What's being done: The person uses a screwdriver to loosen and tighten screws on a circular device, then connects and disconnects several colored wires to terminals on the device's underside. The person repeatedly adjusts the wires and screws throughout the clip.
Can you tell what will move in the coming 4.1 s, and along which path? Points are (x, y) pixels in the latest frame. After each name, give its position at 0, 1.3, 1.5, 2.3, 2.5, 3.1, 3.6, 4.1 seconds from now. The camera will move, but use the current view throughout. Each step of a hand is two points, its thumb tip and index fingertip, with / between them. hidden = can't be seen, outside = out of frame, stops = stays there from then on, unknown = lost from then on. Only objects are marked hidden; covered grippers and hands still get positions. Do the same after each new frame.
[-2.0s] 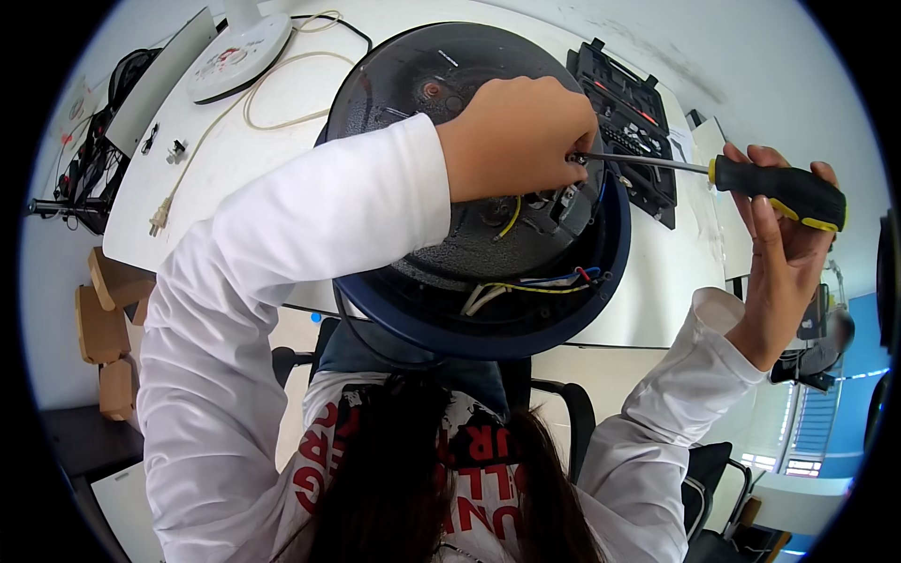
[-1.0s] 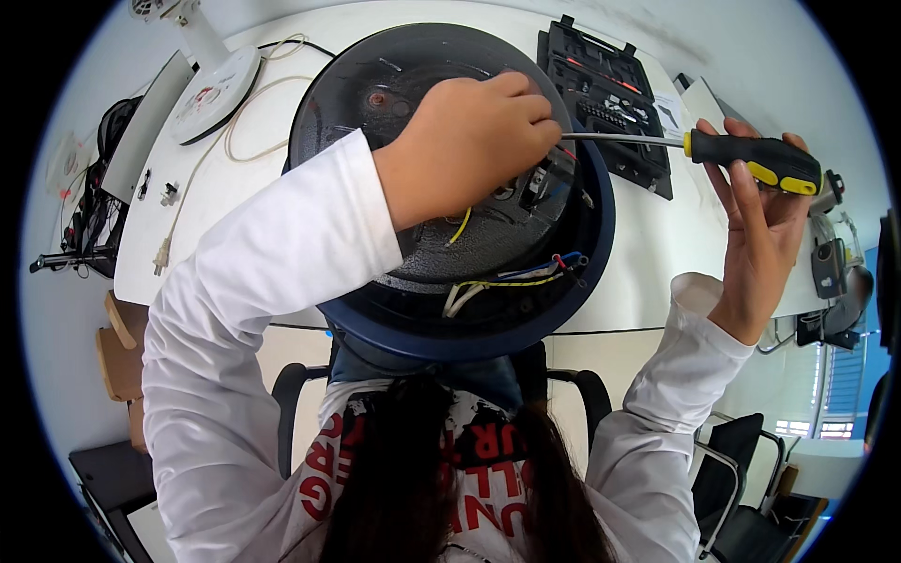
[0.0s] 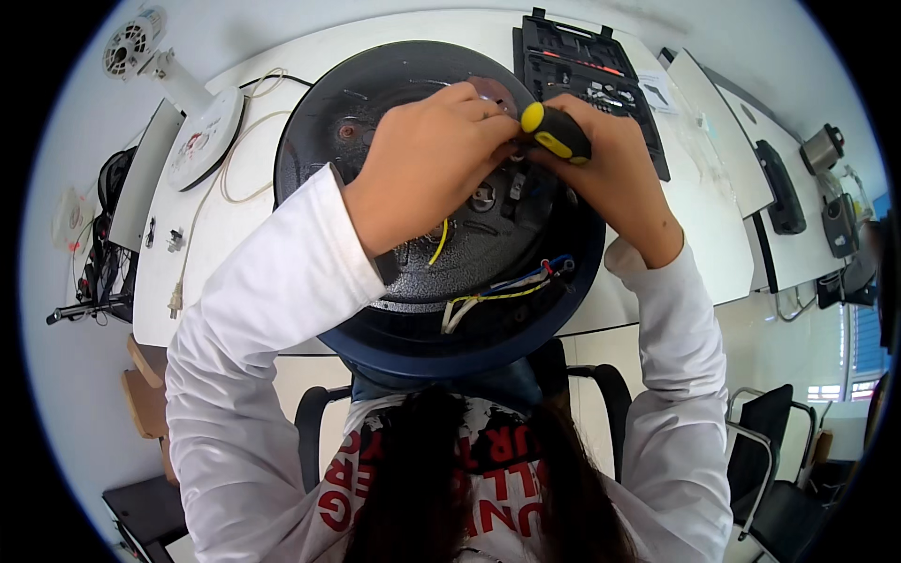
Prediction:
black and yellow screwdriver: (558, 132) (581, 133) (582, 127) (582, 150) (582, 158) (574, 170) (573, 154) (584, 141)
white wire: (487, 100) (462, 119) (456, 119) (466, 128) (470, 133) (492, 119) hidden hidden
left hand: (500, 151)/(513, 131) (502, 142)/(508, 127) (495, 140)/(502, 129) (497, 158)/(502, 146) (499, 162)/(502, 146) (497, 138)/(506, 123) (495, 121)/(508, 118) (489, 126)/(505, 123)
right hand: (533, 154)/(536, 119) (531, 158)/(534, 125) (529, 152)/(534, 116) (529, 187)/(526, 152) (535, 191)/(531, 158) (578, 162)/(532, 140) (568, 152)/(529, 135) (566, 147)/(531, 135)

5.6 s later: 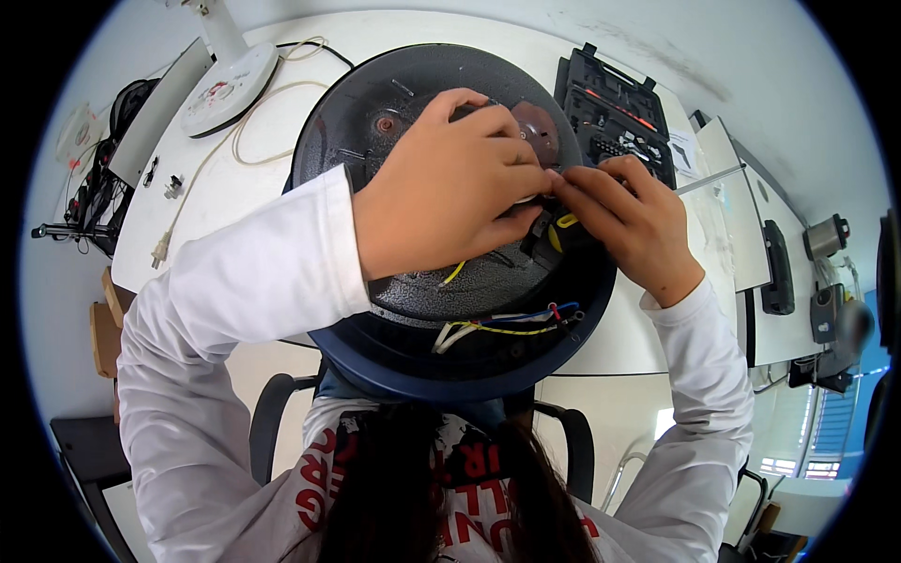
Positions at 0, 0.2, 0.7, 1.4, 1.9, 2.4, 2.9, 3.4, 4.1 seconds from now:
black and yellow screwdriver: (605, 214) (606, 211) (628, 221) (744, 212) (735, 202) (739, 176) (746, 180) (755, 231) (792, 256)
white wire: (527, 200) hidden hidden hidden hidden (531, 195) (493, 199) stops
left hand: (515, 205)/(537, 185) (507, 210)/(537, 189) (503, 203)/(538, 187) (506, 201)/(543, 188) (505, 202)/(539, 190) (502, 199)/(541, 178) (289, 293)/(306, 201) (268, 278)/(268, 231) (294, 295)/(285, 253)
right hand: (586, 208)/(555, 176) (586, 207)/(553, 173) (617, 195)/(595, 148) (857, 229)/(825, 221) (848, 207)/(816, 197) (867, 232)/(833, 156) (841, 206)/(842, 144) (853, 299)/(869, 210) (860, 302)/(881, 247)

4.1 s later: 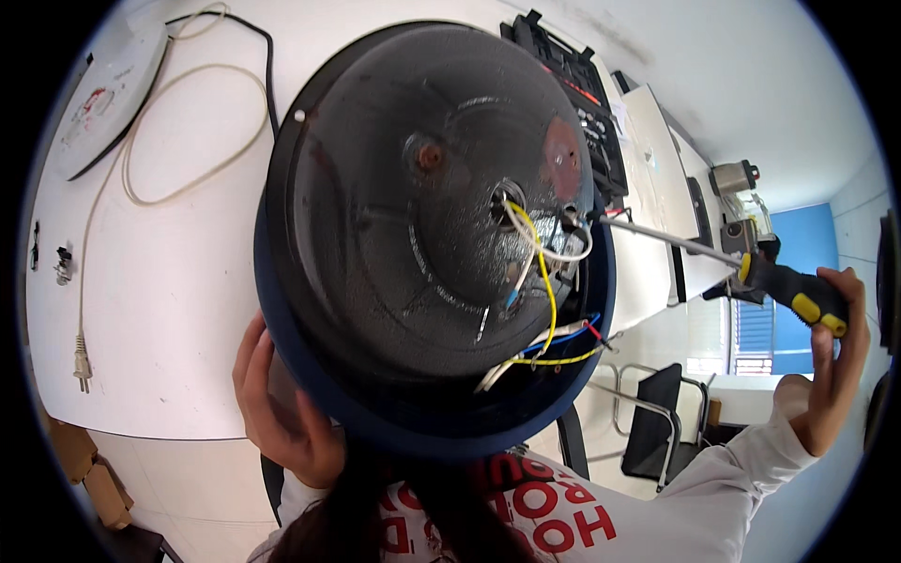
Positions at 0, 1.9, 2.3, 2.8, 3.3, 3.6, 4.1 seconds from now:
black and yellow screwdriver: (760, 273) (781, 254) (786, 254) (792, 246) (793, 248) stops
left hand: (289, 382)/(254, 331) (303, 391)/(265, 333) (303, 389)/(267, 333) stops
right hand: (810, 321)/(826, 278) (826, 284)/(835, 224) (830, 288)/(837, 238) (843, 281)/(843, 221) (842, 281)/(841, 225) (847, 279)/(849, 237) (839, 277)/(843, 227)

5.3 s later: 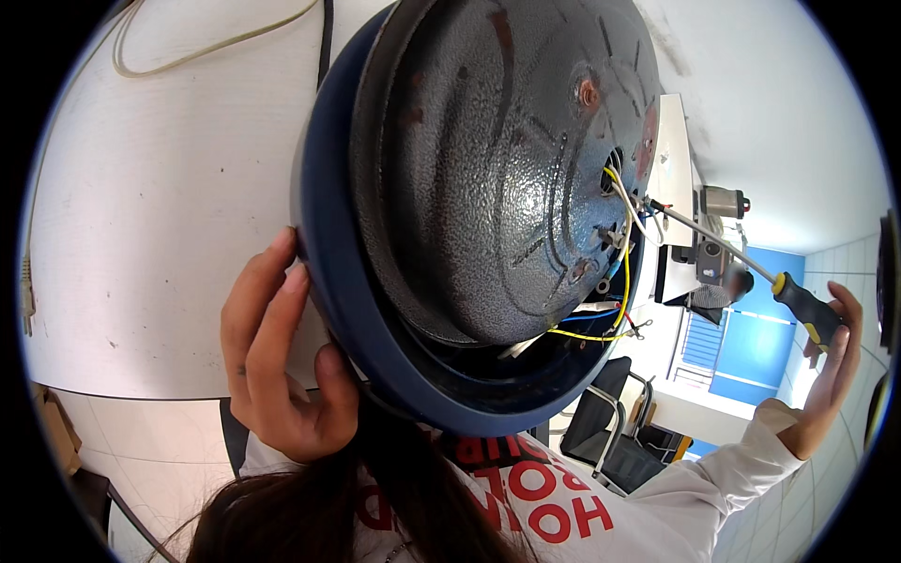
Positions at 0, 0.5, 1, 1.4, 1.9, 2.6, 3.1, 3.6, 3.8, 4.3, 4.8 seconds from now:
black and yellow screwdriver: (787, 291) (784, 296) (785, 290) (780, 293) (774, 294) (760, 325) (662, 246) (673, 231) (678, 231) (660, 244) (655, 257)
left hand: (316, 341)/(286, 266) (315, 341)/(286, 267) (317, 338)/(289, 267) (315, 335)/(288, 263) (293, 329)/(263, 260) (278, 318)/(243, 249) (286, 308)/(230, 239) (293, 305)/(244, 228) (288, 301)/(249, 228) (279, 293)/(249, 224) (340, 354)/(354, 317)
right hand: (829, 334)/(835, 296) (813, 342)/(831, 300) (823, 334)/(835, 302) (806, 351)/(841, 303) (802, 343)/(836, 309) (804, 345)/(806, 315) (631, 247)/(633, 231) (638, 218)/(637, 206) (647, 222)/(644, 212) (617, 242)/(629, 232) (613, 252)/(624, 244)

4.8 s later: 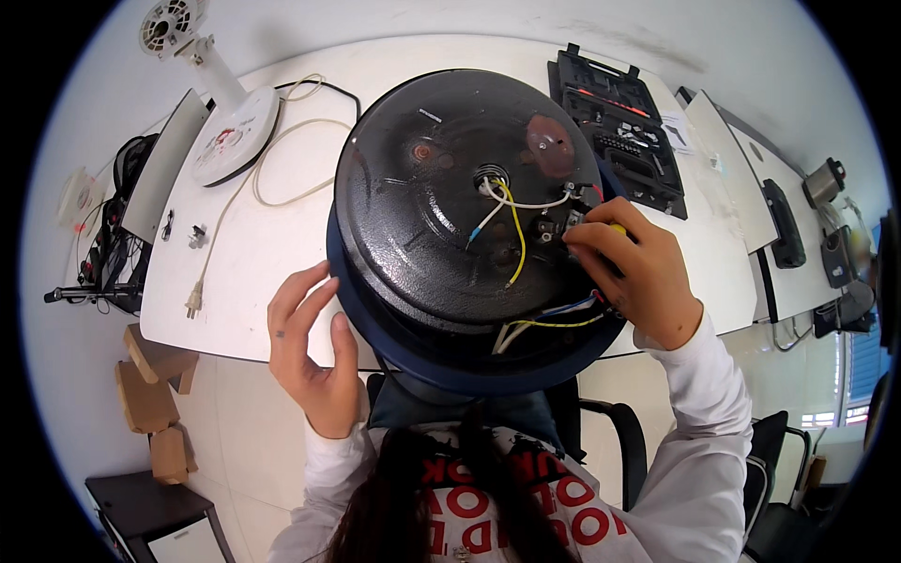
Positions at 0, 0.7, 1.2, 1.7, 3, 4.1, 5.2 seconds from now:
black and yellow screwdriver: (622, 236) (611, 243) (615, 274) (619, 274) (629, 270) stops
yellow wire: (520, 231) (520, 231) hidden hidden (519, 237) (489, 228) (518, 231)
left hand: (339, 313)/(332, 281) (452, 292)/(492, 267) (522, 277)/(545, 259) (522, 241)/(533, 226) (504, 217)/(521, 208) (419, 262)/(423, 245) (467, 297)/(483, 284)

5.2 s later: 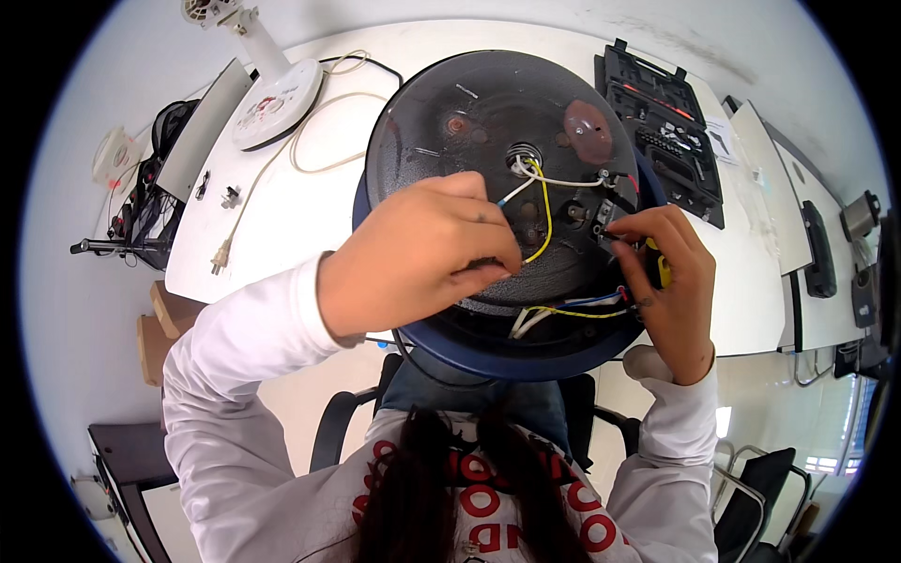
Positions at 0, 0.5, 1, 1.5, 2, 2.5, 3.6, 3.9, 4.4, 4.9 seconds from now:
black and yellow screwdriver: (657, 265) (656, 266) (655, 265) (641, 260) (636, 264) (632, 263) (638, 253) (641, 262) stops
yellow wire: (548, 214) (605, 195) (599, 188) (589, 179) (583, 209) (572, 198) (580, 191) (584, 197) (598, 182) (595, 179)
left hand: (489, 276)/(506, 264) (546, 226)/(569, 212) (534, 221)/(560, 210) (525, 231)/(559, 215) (547, 257)/(552, 233) (561, 257)/(551, 239) (543, 209)/(534, 195) (551, 208)/(546, 191) (559, 216)/(558, 201) (558, 214)/(560, 198)
right hand: (619, 246)/(617, 230) (618, 247)/(617, 228) (614, 247)/(612, 222) (609, 246)/(602, 213) (609, 243)/(605, 230) (608, 242)/(603, 229) (606, 247)/(587, 225) (610, 241)/(594, 212) stops

